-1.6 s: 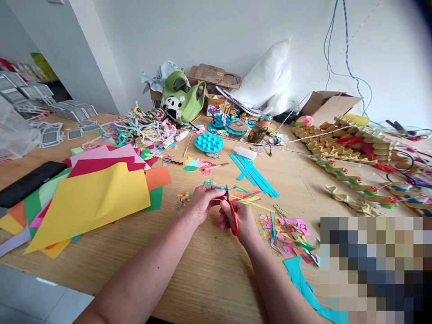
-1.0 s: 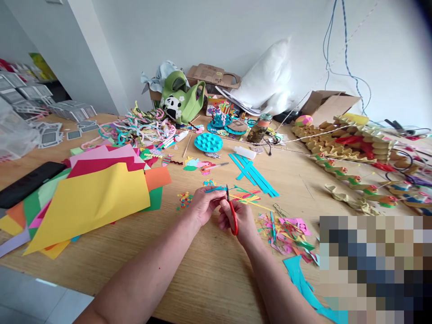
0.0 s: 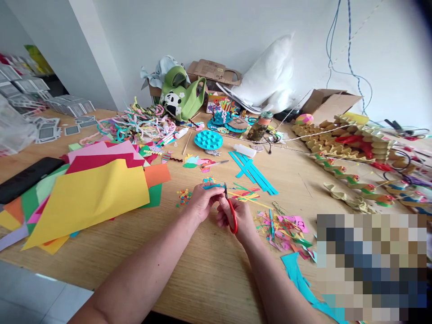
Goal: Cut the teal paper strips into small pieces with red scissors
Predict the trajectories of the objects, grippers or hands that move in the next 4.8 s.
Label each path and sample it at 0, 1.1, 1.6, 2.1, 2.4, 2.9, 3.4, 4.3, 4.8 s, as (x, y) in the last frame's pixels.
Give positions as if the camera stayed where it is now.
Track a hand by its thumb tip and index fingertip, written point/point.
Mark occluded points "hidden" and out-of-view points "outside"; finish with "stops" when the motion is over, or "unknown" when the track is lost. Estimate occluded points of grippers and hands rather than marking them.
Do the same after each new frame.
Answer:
short teal paper strip: (213, 186) (212, 184) (212, 182) (213, 180) (213, 180) (214, 179) (215, 178) stops

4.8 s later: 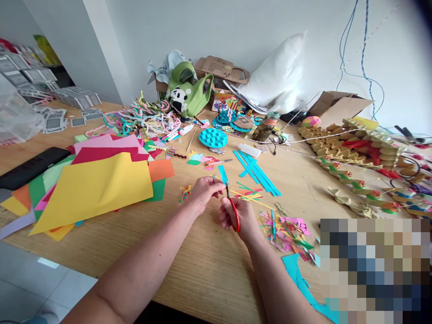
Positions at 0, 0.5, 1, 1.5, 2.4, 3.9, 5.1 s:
short teal paper strip: (223, 175) (223, 174) (223, 174) (226, 174) (226, 175) (229, 176) (232, 180)

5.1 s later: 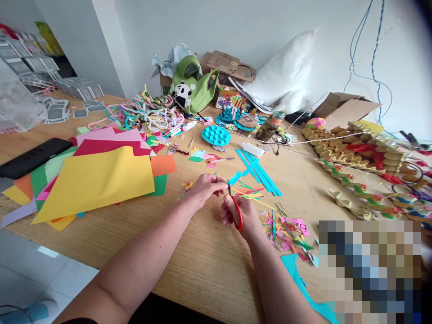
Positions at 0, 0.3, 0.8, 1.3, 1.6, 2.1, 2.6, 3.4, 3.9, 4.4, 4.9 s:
short teal paper strip: (235, 178) (236, 178) (238, 181) (239, 182) (239, 184) (240, 184) (240, 188) (240, 190) stops

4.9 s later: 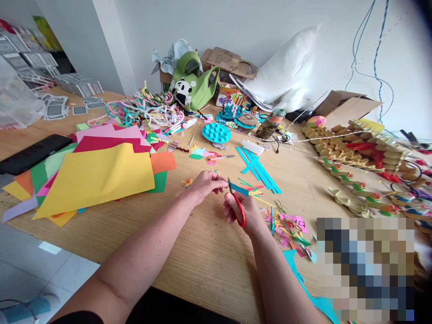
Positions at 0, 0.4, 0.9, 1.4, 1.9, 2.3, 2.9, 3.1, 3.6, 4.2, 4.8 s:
red-handled scissors: (237, 200) (236, 200) (236, 200) (236, 200) (235, 200) (238, 199) (243, 197) (243, 198) (257, 195) stops
short teal paper strip: (240, 190) (238, 192) (231, 188) (229, 186) (229, 185) (227, 187) (223, 190) (221, 191) stops
left hand: (227, 185)/(227, 186) (228, 185)/(227, 184) (227, 185)/(226, 184) (226, 181)/(225, 183) (227, 184)/(226, 183) (221, 175)/(219, 177) (189, 191)/(187, 195) (189, 188)/(186, 194) (195, 182)/(198, 183) (218, 193)/(222, 191) (219, 188)/(222, 188)
right hand: (223, 194)/(227, 207) (221, 196)/(227, 207) (221, 196)/(227, 208) (222, 196)/(227, 210) (221, 196)/(228, 211) (224, 193)/(229, 207) (230, 187)/(232, 201) (230, 188)/(231, 200) (248, 183)/(244, 194) stops

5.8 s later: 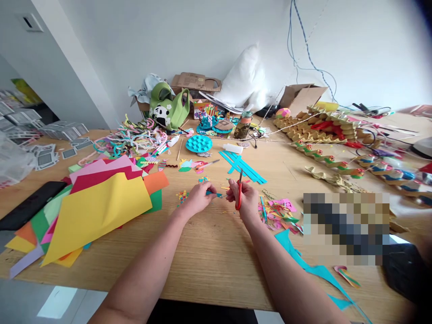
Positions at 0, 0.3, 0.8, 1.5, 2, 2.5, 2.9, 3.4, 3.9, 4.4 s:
red-handled scissors: (240, 190) (236, 191) (243, 188) (239, 189) (234, 192) (234, 191) (236, 191) (231, 193) (222, 201) (222, 201)
short teal paper strip: (215, 194) (217, 191) (222, 186) (215, 188) (209, 187) (210, 189) (215, 198) (211, 194) stops
left hand: (215, 195)/(216, 194) (217, 192)/(217, 193) (213, 188)/(217, 189) (216, 189)/(214, 191) (217, 188)/(213, 190) (218, 190)/(216, 191) (221, 195)/(219, 196) (217, 189)/(214, 189) (213, 184)/(211, 185) (214, 184)/(211, 185)
right hand: (229, 181)/(230, 189) (224, 185)/(223, 193) (229, 184)/(233, 186) (224, 186)/(227, 188) (220, 190)/(223, 189) (220, 190)/(224, 189) (222, 187)/(224, 190) (220, 186)/(220, 195) (210, 196)/(215, 208) (209, 196)/(216, 207)

